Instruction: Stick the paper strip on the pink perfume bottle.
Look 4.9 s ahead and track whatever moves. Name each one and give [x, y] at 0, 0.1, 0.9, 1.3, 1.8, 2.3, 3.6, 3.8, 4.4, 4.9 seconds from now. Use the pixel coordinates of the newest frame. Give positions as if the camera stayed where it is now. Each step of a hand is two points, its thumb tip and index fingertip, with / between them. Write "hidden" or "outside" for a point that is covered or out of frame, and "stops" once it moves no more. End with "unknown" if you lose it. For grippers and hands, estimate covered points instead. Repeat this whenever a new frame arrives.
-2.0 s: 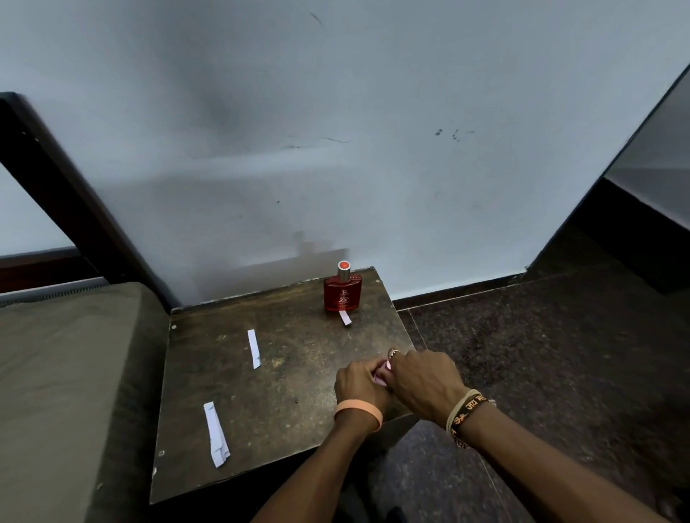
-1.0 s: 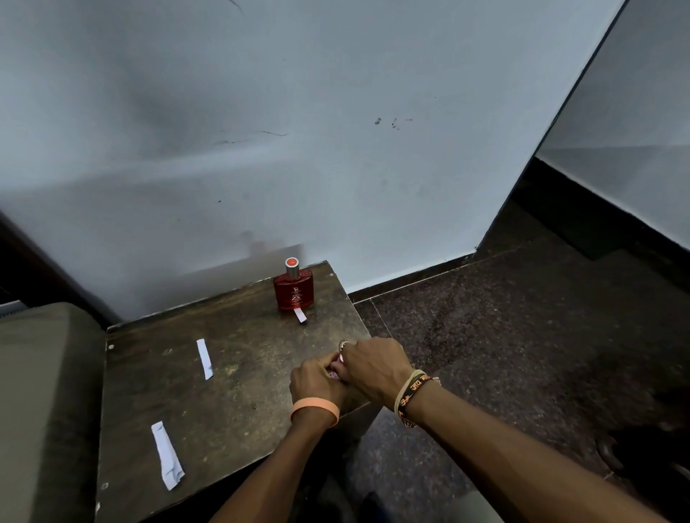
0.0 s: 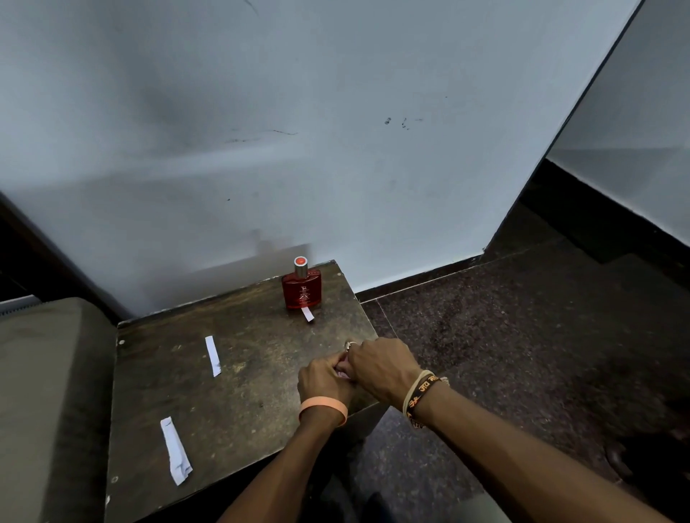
pink perfume bottle: [344, 371] [345, 368] [344, 371] [344, 371] [343, 369] [344, 369] [343, 370] [345, 367] [349, 365] [319, 338]
left hand: [352, 374]/[355, 356] [353, 369]/[354, 354] [352, 372]/[354, 352] [350, 372]/[355, 355] [352, 365]/[352, 352] [353, 371]/[354, 355] [354, 371]/[353, 353] [351, 371]/[353, 352] [351, 374]/[354, 355] [302, 362]/[310, 328]
right hand: [337, 357]/[354, 349] [342, 355]/[353, 346] [337, 357]/[355, 349] [339, 357]/[357, 349] [346, 356]/[355, 348] [340, 357]/[355, 349] [345, 360]/[348, 346] [345, 361]/[351, 351] [340, 369]/[349, 365] [314, 344]/[322, 317]

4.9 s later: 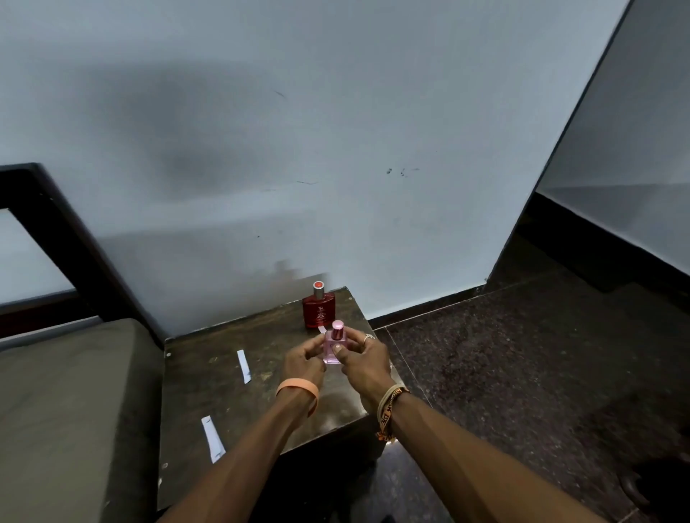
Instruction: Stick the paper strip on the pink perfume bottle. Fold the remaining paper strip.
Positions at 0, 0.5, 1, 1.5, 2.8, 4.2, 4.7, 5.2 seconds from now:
pink perfume bottle: [335, 344] [275, 334] [237, 334] stops
left hand: [322, 363]/[328, 336] [262, 350]/[268, 326] [218, 358]/[229, 328] [217, 356]/[222, 329] [222, 359]/[223, 332] [179, 418]/[180, 410] [193, 430]/[196, 422] [207, 426]/[198, 422]
right hand: [331, 348]/[337, 327] [274, 338]/[282, 323] [240, 337]/[243, 321] [239, 340]/[240, 324] [237, 346]/[238, 329] [206, 400]/[201, 410] [214, 418]/[204, 425] [211, 420]/[207, 416]

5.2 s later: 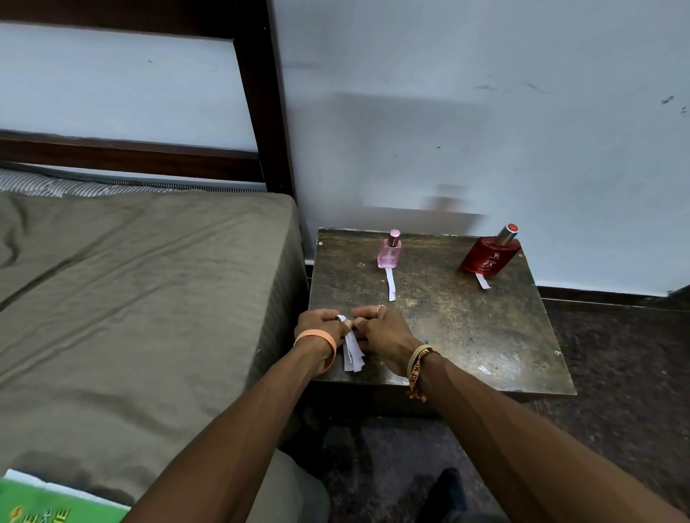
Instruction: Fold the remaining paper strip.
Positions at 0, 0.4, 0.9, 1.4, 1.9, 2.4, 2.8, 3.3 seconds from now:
long folded white paper strip: [351, 345] [358, 337] [408, 331] [554, 335] [628, 353] [576, 367] [558, 358] [547, 357]
left hand: [354, 327]/[344, 319] [358, 320]/[355, 307] [401, 317]/[402, 305] [534, 324]/[553, 303] [613, 343]/[628, 322] [561, 372]/[578, 350] [549, 367]/[556, 343] [537, 361]/[540, 340]
right hand: [358, 323]/[352, 317] [357, 322]/[357, 318] [411, 317]/[410, 307] [548, 323]/[553, 307] [623, 344]/[621, 326] [578, 362]/[578, 345] [560, 350]/[560, 336] [556, 352]/[554, 340]

